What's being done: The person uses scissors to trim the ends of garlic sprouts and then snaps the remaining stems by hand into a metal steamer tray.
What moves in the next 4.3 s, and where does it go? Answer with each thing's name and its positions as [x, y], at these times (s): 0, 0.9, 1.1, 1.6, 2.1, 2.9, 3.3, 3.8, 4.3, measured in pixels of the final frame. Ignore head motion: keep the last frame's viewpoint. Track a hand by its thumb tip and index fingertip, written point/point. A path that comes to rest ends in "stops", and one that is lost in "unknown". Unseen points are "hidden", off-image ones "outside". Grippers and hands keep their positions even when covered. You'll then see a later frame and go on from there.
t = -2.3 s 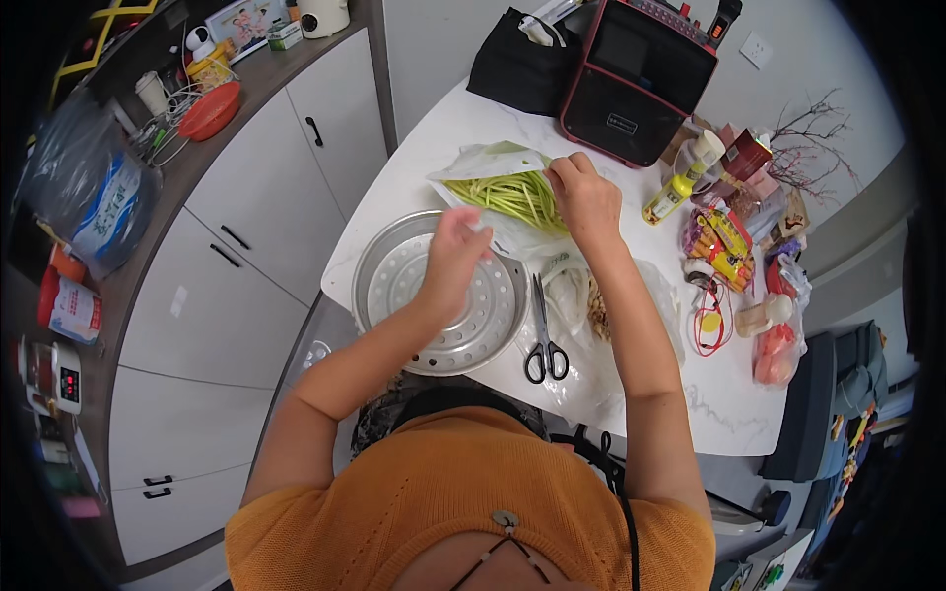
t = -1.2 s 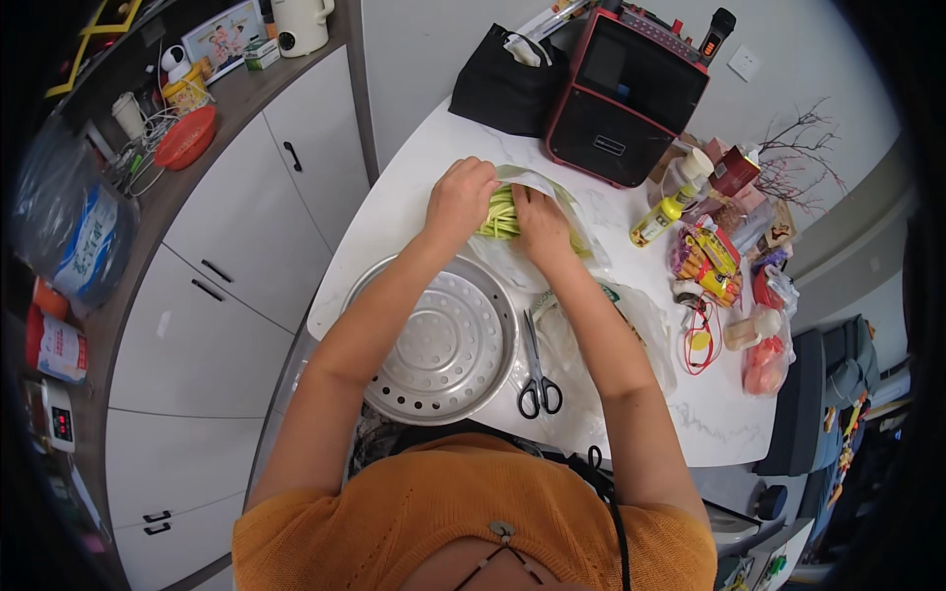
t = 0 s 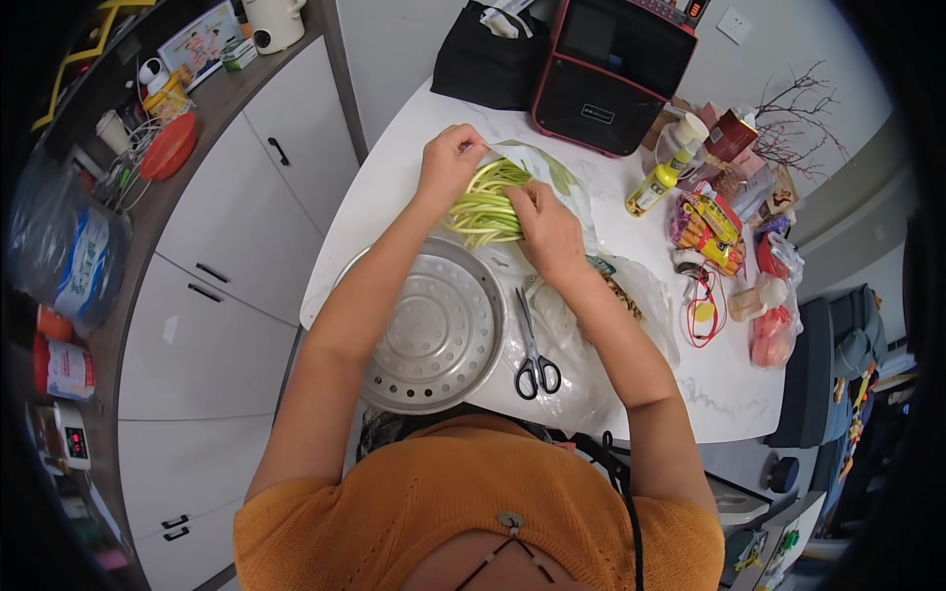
bunch of green garlic sprouts: [494, 202] [515, 183] [514, 203] [537, 202] [596, 202] [612, 252] [449, 297] [415, 310] [415, 310]
white plastic bag of garlic sprouts: [532, 199] [530, 181] [529, 178] [525, 192] stops
left hand: [482, 146]/[479, 146] [471, 176]/[465, 166] [461, 185]/[458, 178] [450, 208]/[441, 186] [447, 260]/[444, 237] [435, 321]/[437, 307] [399, 279]/[421, 274] [363, 267]/[370, 264] [348, 289]/[341, 267]
right hand: [524, 223]/[514, 192] [544, 184]/[532, 167] [537, 213]/[527, 194] [552, 205]/[562, 181] [588, 211]/[616, 181] [600, 240]/[615, 221] [444, 291]/[451, 256] [491, 299]/[481, 278] [520, 286]/[524, 274]

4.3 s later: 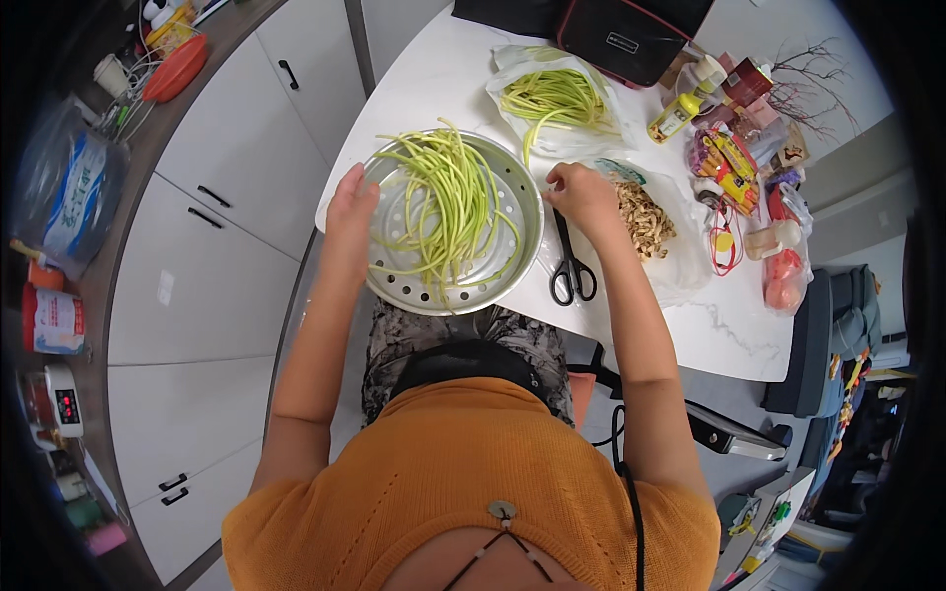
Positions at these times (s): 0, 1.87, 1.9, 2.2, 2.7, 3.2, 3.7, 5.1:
single garlic sprout: hidden hidden hidden hidden [532, 141] [542, 133] [627, 180] [561, 205]
left hand: [372, 184]/[364, 167] [519, 259]/[531, 240] [515, 256]/[526, 237] [488, 244]/[495, 230] [485, 241]/[490, 232] [495, 238]/[498, 232] [562, 231]/[564, 222] [556, 197]/[556, 203]
right hand: [550, 194]/[554, 184] [641, 262]/[640, 259] [651, 259]/[649, 256] [651, 245]/[658, 236] [551, 187]/[543, 181] [544, 164]/[537, 158] [627, 215]/[616, 206] [616, 236]/[618, 223]

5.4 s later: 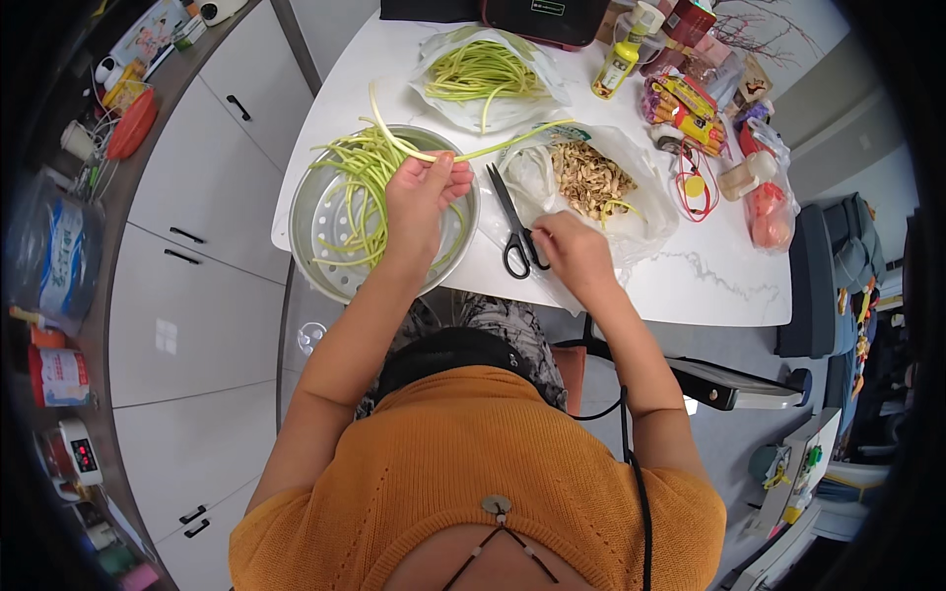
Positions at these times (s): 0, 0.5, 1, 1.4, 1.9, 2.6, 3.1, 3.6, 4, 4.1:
black scissors: [516, 229] [518, 240] [606, 248] [618, 254] [602, 245] [613, 248] [602, 251] [579, 251] [524, 238] [519, 235]
single garlic sprout: [451, 158] [455, 164] [510, 180] [535, 193] [540, 198] [530, 194] [539, 193] [516, 161] [471, 161] [486, 163]
left hand: [447, 156]/[453, 156] [452, 162]/[456, 163] [502, 180]/[505, 177] [530, 192]/[532, 190] [538, 196]/[538, 193] [538, 196]/[542, 195] [541, 210]/[552, 207] [518, 173]/[530, 172] [466, 169]/[489, 162] [478, 177]/[498, 171]
right hand: [538, 238]/[542, 225] [531, 261]/[531, 230] [604, 269]/[588, 242] [600, 277]/[599, 250] [596, 257]/[587, 244] [602, 261]/[598, 244] [596, 270]/[590, 245] [579, 279]/[583, 250] [533, 270]/[539, 241] [529, 263]/[533, 235]

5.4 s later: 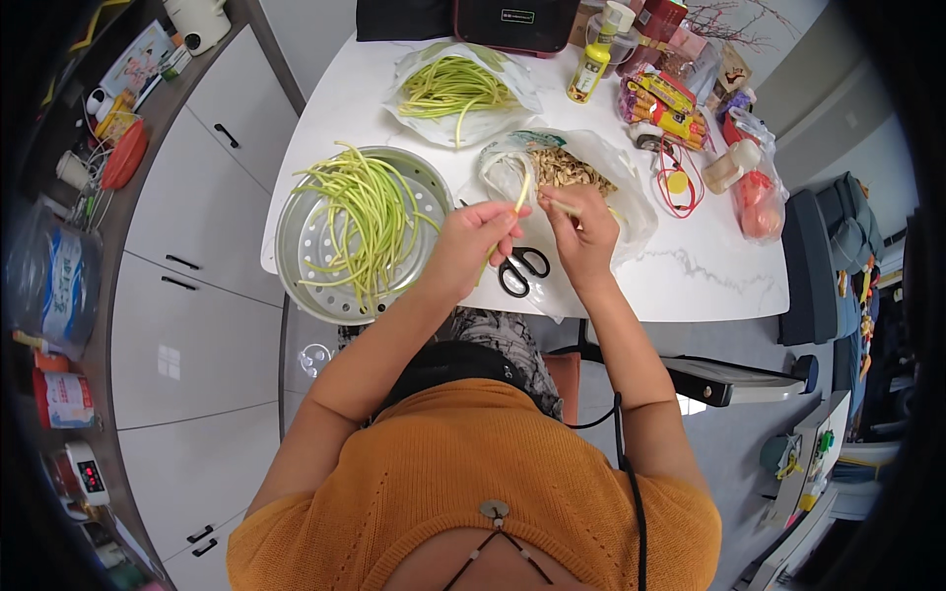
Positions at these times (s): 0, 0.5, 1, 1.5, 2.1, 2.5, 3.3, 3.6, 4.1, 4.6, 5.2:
bunch of green garlic sprouts: [368, 210] [368, 210] [368, 210] [368, 210] [365, 211] [365, 214] [376, 225] [374, 223] [386, 215] [404, 185] [449, 155]
single garlic sprout: [520, 202] [499, 209] [365, 242] [326, 231] [338, 232] [338, 217] [366, 236] [364, 235] [372, 225] [351, 234] [346, 209]
left hand: [512, 218]/[526, 213] [497, 219]/[510, 210] [366, 222]/[376, 209] [320, 213]/[326, 212] [334, 211]/[341, 210] [345, 205]/[351, 203] [352, 210]/[366, 201] [346, 210]/[362, 199] [358, 197]/[372, 188] [334, 204]/[344, 202] [346, 219]/[343, 221]
right hand: [549, 203]/[548, 191] [586, 187]/[595, 187] [572, 169]/[583, 172] [439, 204]/[435, 200] [411, 185]/[405, 177] [391, 191]/[407, 175] [360, 225]/[368, 199] [361, 224]/[363, 204] [374, 217]/[387, 186] [403, 194]/[399, 174] [454, 159]/[443, 148]

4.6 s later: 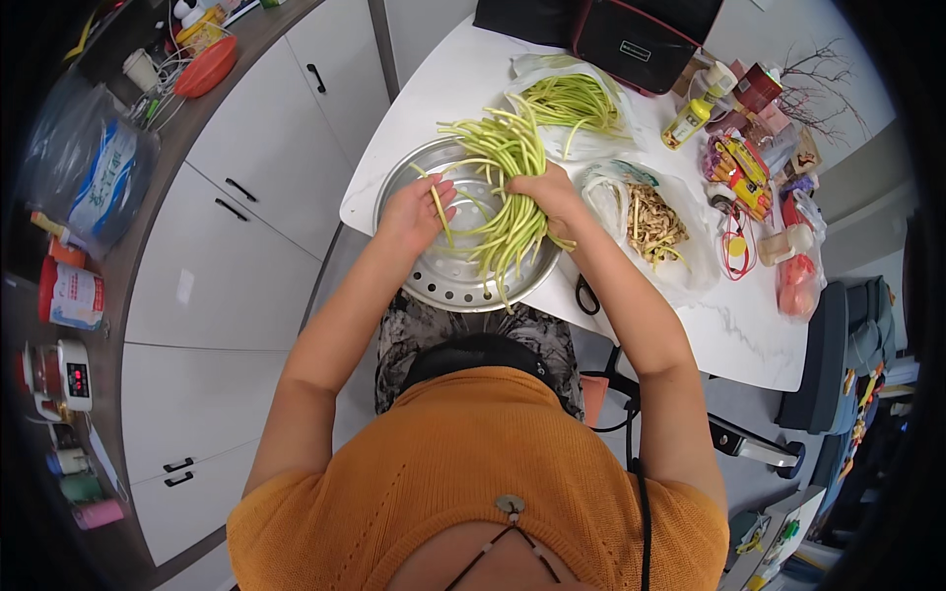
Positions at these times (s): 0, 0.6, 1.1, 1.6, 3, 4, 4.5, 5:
round metal steamer tray: [470, 223] [466, 224] [445, 219] [446, 220] [480, 234] stops
bunch of green garlic sprouts: [519, 180] [569, 166] [551, 176] [507, 187] [539, 201] [535, 223] stops
single garlic sprout: [440, 210] [441, 184] [432, 171] hidden hidden hidden hidden hidden
single garlic sprout: hidden hidden hidden hidden hidden [479, 178] [542, 199] [554, 211]
left hand: [433, 176]/[440, 177] [439, 194]/[434, 195] [426, 181]/[424, 178] [405, 195]/[410, 155] [478, 237]/[490, 229] [491, 180]/[490, 177] [520, 208]/[525, 195] [533, 227]/[541, 218]
right hand: [508, 188]/[506, 167] [566, 171]/[555, 156] [550, 182]/[541, 171] [505, 191]/[504, 164] [533, 197]/[551, 140] [551, 198]/[543, 169] [584, 193]/[579, 190] [577, 208]/[584, 204]

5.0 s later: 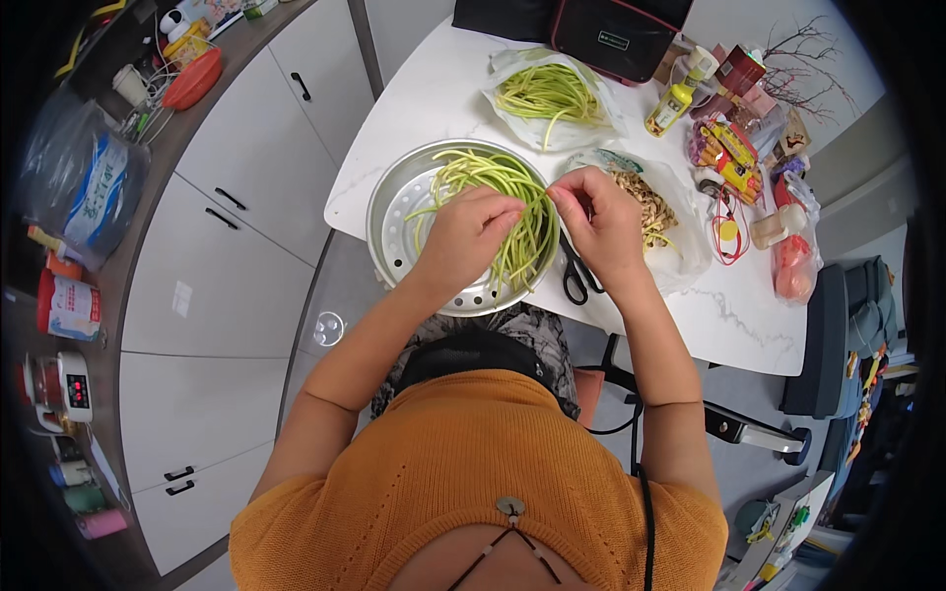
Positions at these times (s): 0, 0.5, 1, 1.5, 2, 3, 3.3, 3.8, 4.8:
single garlic sprout: [532, 199] [475, 200] [481, 205] [483, 213] [510, 215] [448, 210] [448, 209] [447, 209] [495, 194]
left hand: [512, 216]/[519, 208] [460, 156]/[477, 154] [428, 164]/[439, 157] [436, 169]/[427, 144] [494, 220]/[502, 208] [422, 213]/[427, 211] [419, 217]/[418, 219] [422, 217]/[420, 217] [489, 210]/[507, 212]
right hand: [554, 194]/[561, 190] [503, 252]/[513, 248] [534, 225]/[526, 220] [522, 227]/[522, 225] [521, 219]/[535, 218] [660, 216]/[666, 206] [577, 204]/[578, 195] [474, 246]/[486, 239] [530, 195]/[525, 195]

